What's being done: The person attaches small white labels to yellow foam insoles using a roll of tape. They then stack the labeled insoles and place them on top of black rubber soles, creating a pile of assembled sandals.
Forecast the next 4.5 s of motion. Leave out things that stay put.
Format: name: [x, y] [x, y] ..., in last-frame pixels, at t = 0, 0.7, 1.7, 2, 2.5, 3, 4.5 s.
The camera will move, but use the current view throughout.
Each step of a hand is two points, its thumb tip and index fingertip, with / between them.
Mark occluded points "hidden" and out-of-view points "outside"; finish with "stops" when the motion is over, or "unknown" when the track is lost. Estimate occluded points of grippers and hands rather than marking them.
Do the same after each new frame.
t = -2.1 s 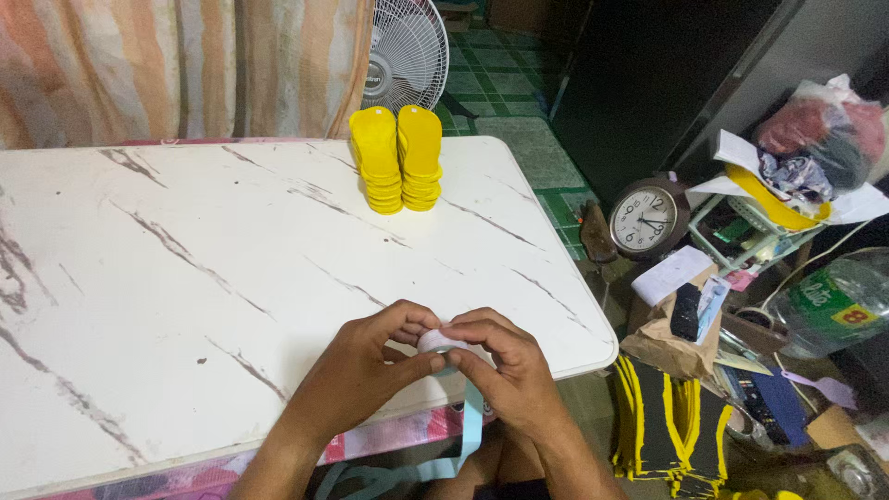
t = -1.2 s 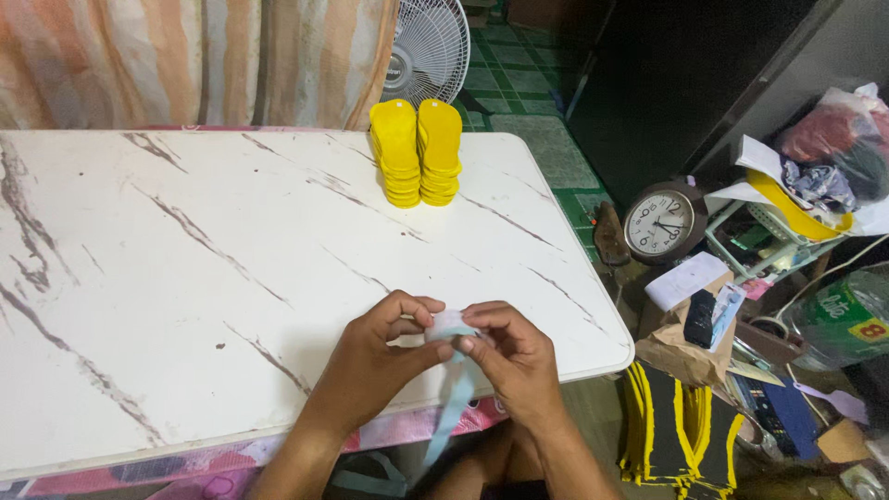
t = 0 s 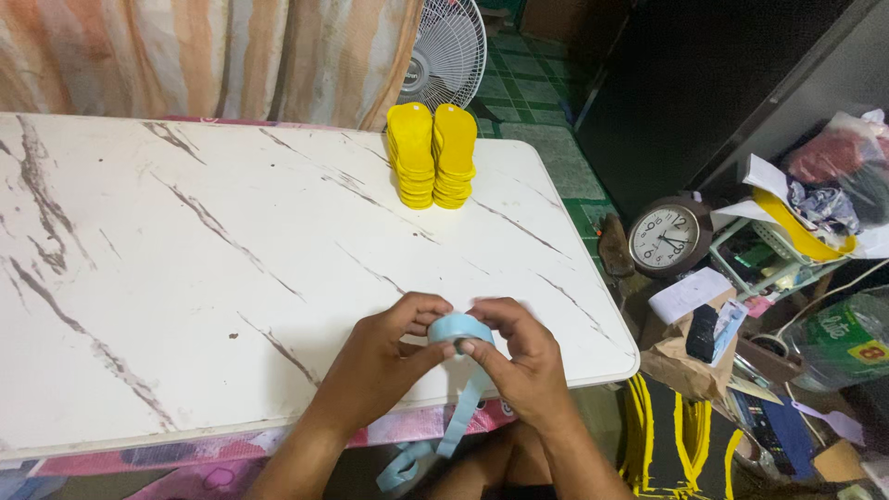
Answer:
light blue tape roll: [460, 333] [439, 323] [437, 342] [418, 376] [418, 360] [411, 369] [507, 368]
light blue tape backing strip: [456, 428] [446, 430] [434, 431] [433, 437] [436, 427] [457, 426] [568, 477]
left hand: [454, 349]/[450, 312] [440, 332]/[440, 300] [443, 350]/[433, 317] [448, 342]/[466, 335] [441, 345]/[450, 336] [429, 370]/[434, 351] [478, 353]/[499, 326]
right hand: [466, 349]/[475, 311] [459, 343]/[467, 311] [458, 349]/[458, 324] [443, 363]/[436, 344] [452, 349]/[444, 333] [476, 326]/[473, 327] [557, 401]/[574, 347]

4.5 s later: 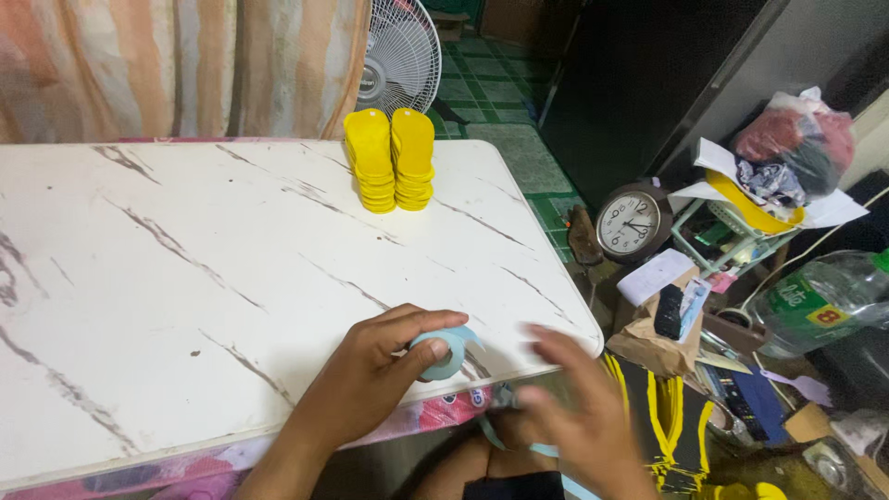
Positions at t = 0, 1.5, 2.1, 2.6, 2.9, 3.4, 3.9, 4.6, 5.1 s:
light blue tape roll: [440, 353] [677, 349] [681, 337] [703, 352] stops
stack of black soles with yellow edges: [639, 417] [639, 417] [639, 417] [639, 417] [642, 410] [632, 413] [623, 410] [670, 391] [486, 267]
left hand: [441, 348]/[462, 322] [597, 435]/[588, 415] [624, 414]/[634, 399] [673, 348]/[668, 345] [660, 353]/[660, 343] [653, 351]/[650, 343] [659, 352]/[654, 344] [629, 306]/[630, 285] [422, 238]/[470, 224]
right hand: [524, 391]/[538, 338] [665, 354]/[672, 353] [676, 338]/[680, 336] [693, 382]/[691, 381] [660, 403]/[667, 402] [620, 408]/[621, 416] [613, 409]/[613, 407] [677, 410]/[696, 369] [503, 326]/[497, 245]

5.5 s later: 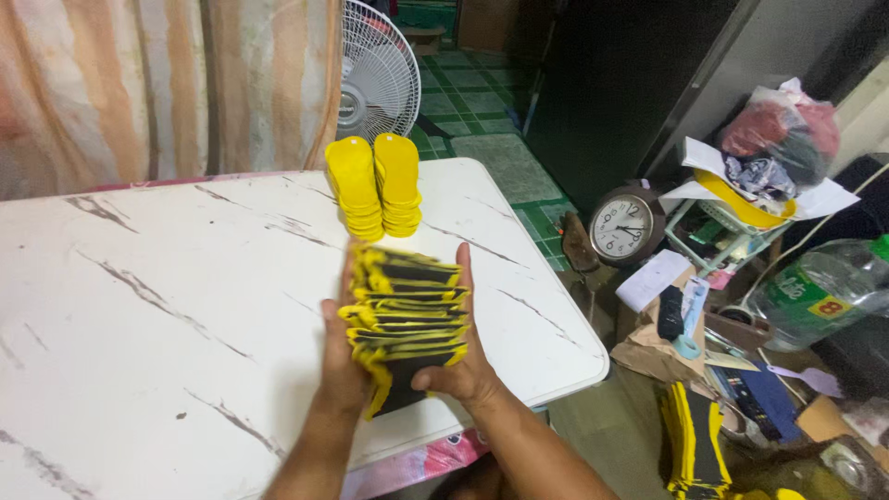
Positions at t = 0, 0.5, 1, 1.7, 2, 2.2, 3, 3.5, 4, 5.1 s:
stack of black soles with yellow edges: [406, 322] [398, 325] [393, 342] [356, 345] [348, 348] [349, 347] [354, 349] [358, 351] [352, 350] [335, 346]
left hand: [314, 299]/[354, 248] [311, 309]/[351, 254] [383, 338]/[375, 275] [336, 323]/[317, 311] [355, 347]/[332, 304] [360, 353]/[330, 311] [336, 339]/[326, 311] [340, 344]/[329, 316] [339, 352]/[329, 320] [337, 369]/[314, 335]
right hand: [416, 385]/[464, 251] [400, 386]/[441, 259] [391, 300]/[401, 257] [381, 337]/[386, 317] [377, 365]/[381, 320] [378, 364]/[386, 318] [384, 350]/[387, 320] [390, 359]/[388, 328] [386, 360]/[382, 328] [439, 365]/[438, 331]

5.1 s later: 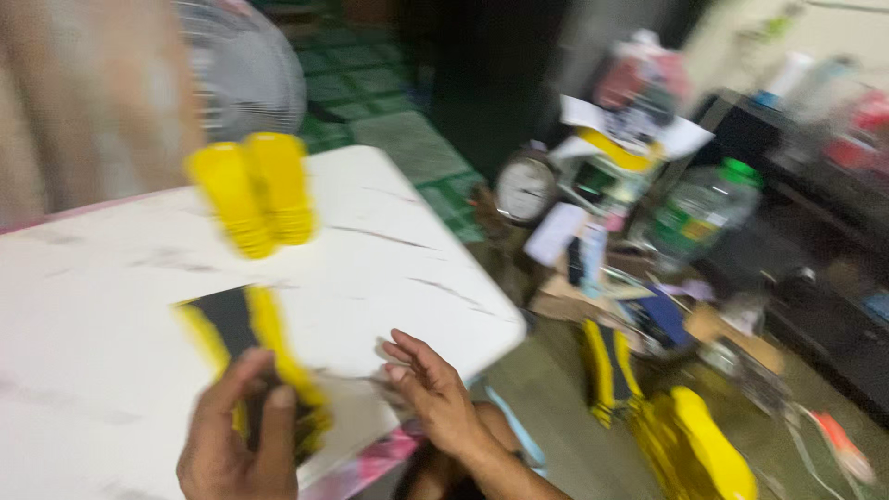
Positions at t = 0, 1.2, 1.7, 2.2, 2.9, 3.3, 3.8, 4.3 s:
stack of black soles with yellow edges: [253, 361] [253, 361] [253, 361] [253, 361] [253, 361] [320, 377] [266, 353] [243, 355]
rusty rectangular metal can: [736, 375] [746, 392] [762, 338] [466, 336] [410, 317] stops
left hand: [284, 392]/[253, 361] [654, 396]/[647, 355] [693, 409]/[663, 303] [460, 380]/[393, 302] [358, 367]/[343, 323] [328, 360]/[279, 322] [282, 365]/[230, 312] [257, 336]/[190, 296]
right hand: [395, 371]/[393, 335] [743, 412]/[767, 357] [818, 397]/[765, 264] [528, 289]/[398, 288] [460, 249]/[383, 260] [469, 390]/[500, 349] [288, 382]/[300, 362] [423, 358]/[505, 316]

